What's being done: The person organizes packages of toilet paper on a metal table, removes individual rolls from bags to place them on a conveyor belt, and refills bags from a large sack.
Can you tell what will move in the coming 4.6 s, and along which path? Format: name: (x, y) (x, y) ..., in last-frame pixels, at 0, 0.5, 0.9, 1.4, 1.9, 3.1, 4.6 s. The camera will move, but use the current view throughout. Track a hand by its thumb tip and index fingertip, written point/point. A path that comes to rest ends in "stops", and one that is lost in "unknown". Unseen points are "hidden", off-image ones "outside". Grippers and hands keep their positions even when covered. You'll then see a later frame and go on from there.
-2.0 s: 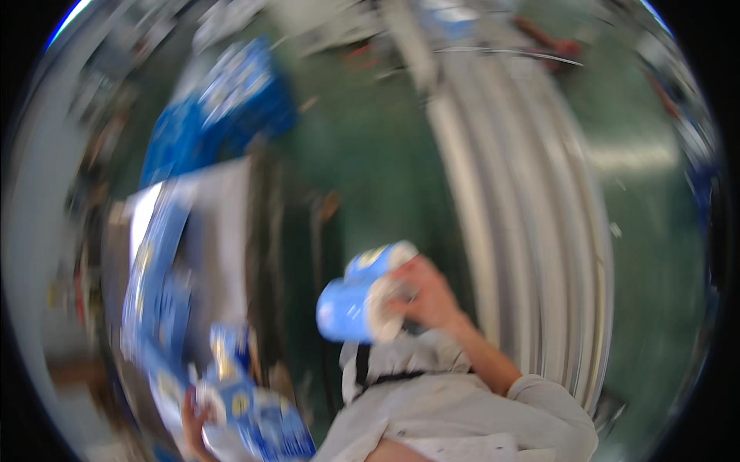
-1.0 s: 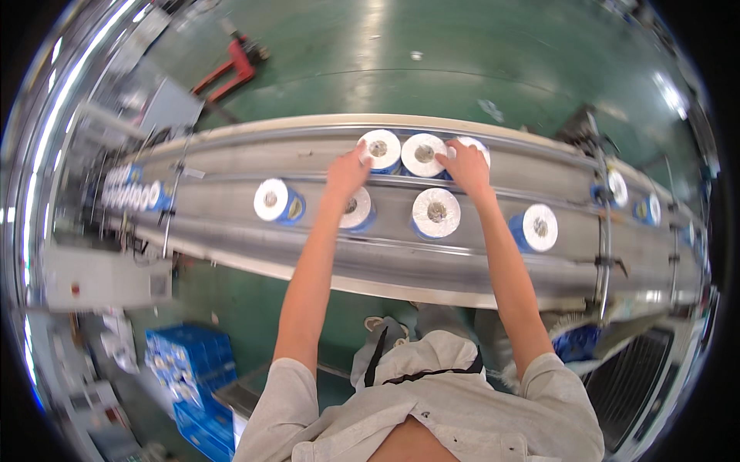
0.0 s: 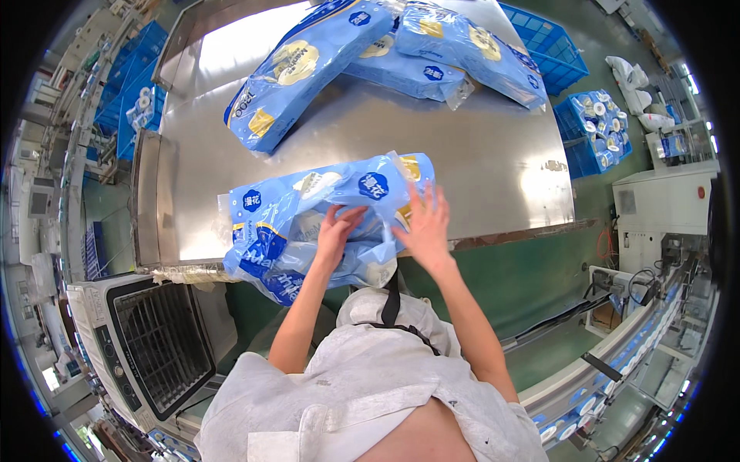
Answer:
torn blue plastic toilet paper bag: (324, 225) (320, 210) (327, 198) (388, 220) (531, 332) (278, 383) hidden
blue-wrapped toilet roll: hidden (364, 218) (338, 226) (547, 390) (514, 436) hidden hidden
large woven sack: (276, 407) (276, 407) (276, 407) (276, 407) (276, 407) (276, 407) (295, 421)
left hand: (350, 222)/(351, 201) (355, 211)/(353, 205) (315, 232)/(306, 213) (360, 234)/(355, 218) (445, 328)/(458, 321) (292, 382)/(287, 385) (335, 368)/(326, 367)
right hand: (398, 221)/(416, 187) (422, 194)/(422, 194) (333, 262)/(358, 197) (543, 391)/(549, 404) (506, 431)/(509, 445) (297, 365)/(270, 370) (284, 342)/(278, 342)

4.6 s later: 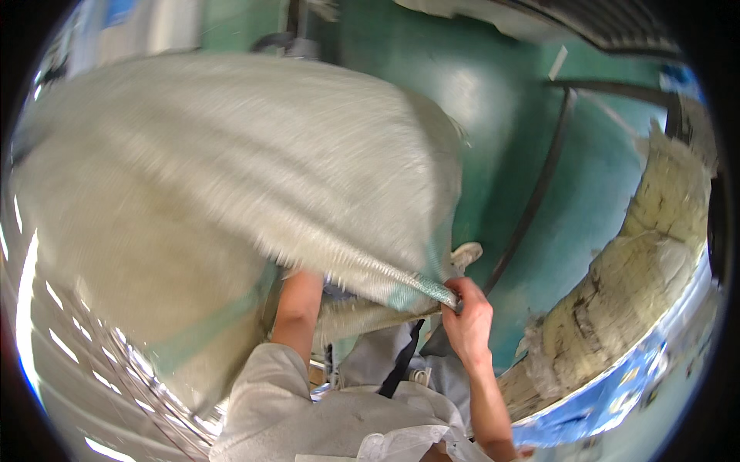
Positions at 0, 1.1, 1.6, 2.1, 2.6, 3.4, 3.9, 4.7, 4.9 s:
blue Manhua toilet paper package: (601, 398) (601, 398) (601, 398) (601, 398) (601, 398) (543, 399) (551, 400) (525, 404) (523, 397)
large woven sack: (243, 208) (260, 209) (308, 197) (256, 175) (301, 187) (439, 224) stops
left hand: (344, 229)/(344, 205) (365, 214)/(360, 197) (344, 243)/(341, 227) (297, 231)/(296, 215) (317, 244)/(306, 237) (595, 324)/(604, 297) (560, 362)/(565, 381) (576, 376)/(577, 378) (584, 365)/(589, 366)
right hand: (447, 308)/(448, 288) (361, 260)/(344, 234) (434, 355)/(431, 345) (448, 396)/(450, 379) (431, 429)/(433, 424) (583, 350)/(595, 342) (499, 409)/(509, 408) (488, 409)/(484, 404) (502, 393)/(511, 392)

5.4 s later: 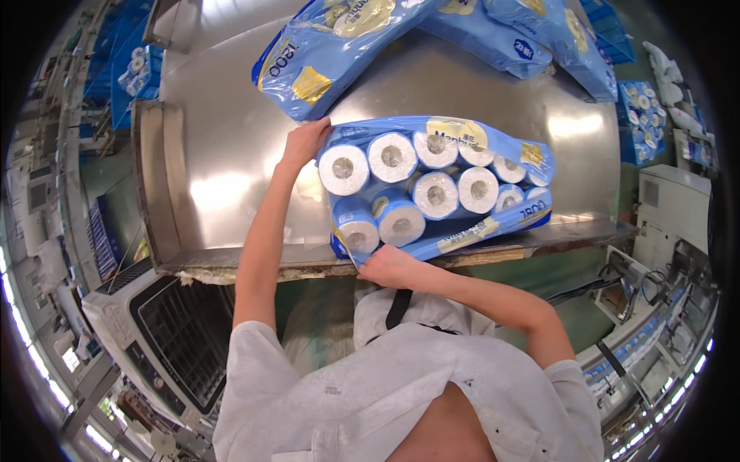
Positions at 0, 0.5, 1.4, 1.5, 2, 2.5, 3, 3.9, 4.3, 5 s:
blue Manhua toilet paper package: (430, 187) (427, 178) (423, 133) (423, 133) (423, 133) (423, 133) (423, 133) (423, 133) (421, 162) (451, 170)
pair of blue-wrapped toilet rolls: (414, 152) (412, 157) (539, 257) (546, 266) (544, 292) (506, 388) (421, 431) hidden hidden hidden
pair of blue-wrapped toilet rolls: (349, 199) (349, 199) (316, 133) (331, 128) (442, 93) (579, 360) (496, 433) hidden hidden hidden
pair of blue-wrapped toilet rolls: hidden hidden hidden hidden hidden hidden hidden hidden (460, 167) (476, 167)
pair of blue-wrapped toilet rolls: hidden hidden hidden hidden hidden hidden hidden hidden (378, 127) (395, 148)
left hand: (328, 131)/(326, 127) (365, 234)/(364, 225) (340, 171)/(340, 150) (340, 164)/(337, 140) (446, 108)/(433, 87) (592, 358)/(597, 359) (493, 442)/(499, 441) (552, 310)/(565, 305) (404, 213)/(392, 195) (413, 167)/(409, 145)
right hand: (362, 276)/(373, 269) (383, 161)/(399, 134) (555, 309)/(566, 293) (559, 321)/(571, 308) (574, 354)/(584, 349) (523, 424)/(515, 431) (444, 450)/(434, 456) (552, 346)/(559, 337) (504, 226)/(507, 184) (475, 168)/(459, 148)

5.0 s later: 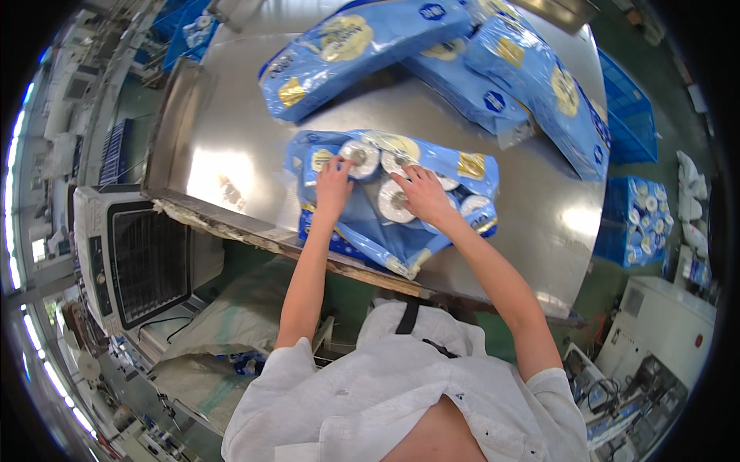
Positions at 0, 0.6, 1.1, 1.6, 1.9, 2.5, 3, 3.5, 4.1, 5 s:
pair of blue-wrapped toilet rolls: (407, 199) (404, 209) (400, 211) (404, 227) (433, 263) (499, 336) outside (308, 454) hidden hidden
pair of blue-wrapped toilet rolls: (343, 162) (356, 171) (343, 172) (346, 161) (351, 153) (339, 141) (525, 392) outside hidden hidden
pair of blue-wrapped toilet rolls: hidden (468, 214) (468, 214) (468, 214) hidden hidden hidden hidden hidden (445, 222)
left hand: (351, 182)/(352, 161) (329, 177)/(327, 170) (336, 199)/(315, 160) (357, 162)/(340, 151) (367, 155)/(351, 146) (325, 153)/(324, 141) (526, 396)/(538, 392) outside (462, 380)/(474, 376) (415, 200)/(410, 203)
right hand: (408, 200)/(395, 176) (402, 227)/(397, 209) (394, 227)/(394, 210) (408, 256)/(413, 231) (438, 292)/(450, 270) (477, 357)/(506, 351) outside (310, 457)/(299, 456) (453, 446)/(463, 444) (434, 226)/(450, 215)

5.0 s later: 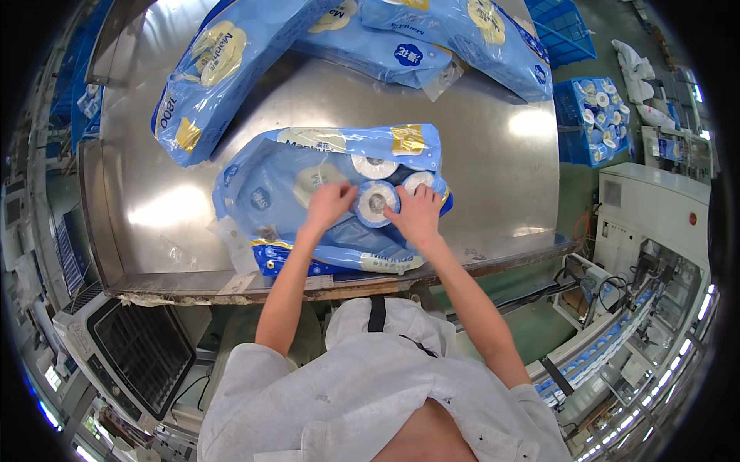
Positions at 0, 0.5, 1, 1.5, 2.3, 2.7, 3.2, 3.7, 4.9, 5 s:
blue Manhua toilet paper package: (330, 199) (330, 199) (349, 199) (327, 196) stops
pair of blue-wrapped toilet rolls: (398, 196) (389, 206) (398, 205) (389, 214) (407, 247) (371, 240) hidden hidden hidden hidden
pair of blue-wrapped toilet rolls: (387, 163) (392, 161) (392, 166) (368, 174) (274, 230) (237, 281) (172, 302) (126, 294) outside outside
left hand: (357, 190)/(354, 193) (371, 173)/(385, 160) (387, 158)/(413, 166) (361, 176)/(371, 170) (275, 249)/(267, 230) (247, 305)/(230, 291) (192, 314)/(176, 305) (153, 310)/(132, 305) (358, 384)/(370, 382) (366, 381)/(378, 380)
right hand: (388, 209)/(400, 191) (378, 221)/(384, 207) (413, 215)/(402, 196) (382, 225)/(389, 207) (426, 262)/(424, 235) (401, 253)/(393, 229) (68, 102)/(83, 42) (56, 218)/(52, 214) outside outside

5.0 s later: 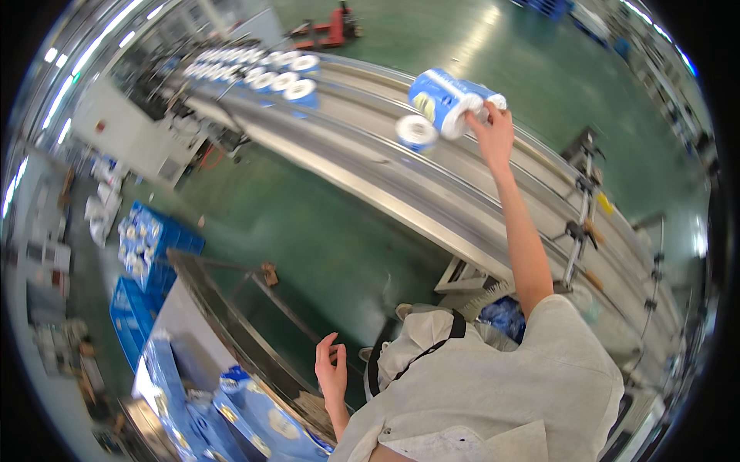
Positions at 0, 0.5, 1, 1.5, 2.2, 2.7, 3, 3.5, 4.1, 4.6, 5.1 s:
blue Manhua toilet paper package: (268, 420) (268, 420) (277, 428) (338, 414) (327, 456) stops
pair of blue-wrapped toilet rolls: (456, 103) (494, 129) hidden hidden hidden hidden hidden hidden hidden hidden hidden
blue Manhua toilet paper package: (164, 379) (164, 379) (164, 379) (164, 379) (205, 392) (239, 358) (253, 365) (253, 350) (249, 355) (242, 361) (262, 361)
left hand: (342, 346)/(336, 335) (310, 362)/(303, 354) (328, 402)/(306, 403) (402, 450)/(411, 452) outside (263, 415)/(272, 429) (313, 411)/(323, 417) (271, 403)/(259, 411) (265, 399)/(255, 399) (244, 420)/(246, 426) (256, 378)/(262, 382)
right hand: (464, 115)/(480, 103) (482, 119)/(499, 116) (265, 405)/(252, 406) (209, 396)/(203, 393) (169, 380)/(169, 378) (207, 356)/(203, 356) (290, 409)/(291, 421) (232, 361)/(233, 372) (262, 385)/(259, 383) (247, 370)/(246, 379) (195, 319)/(200, 330)

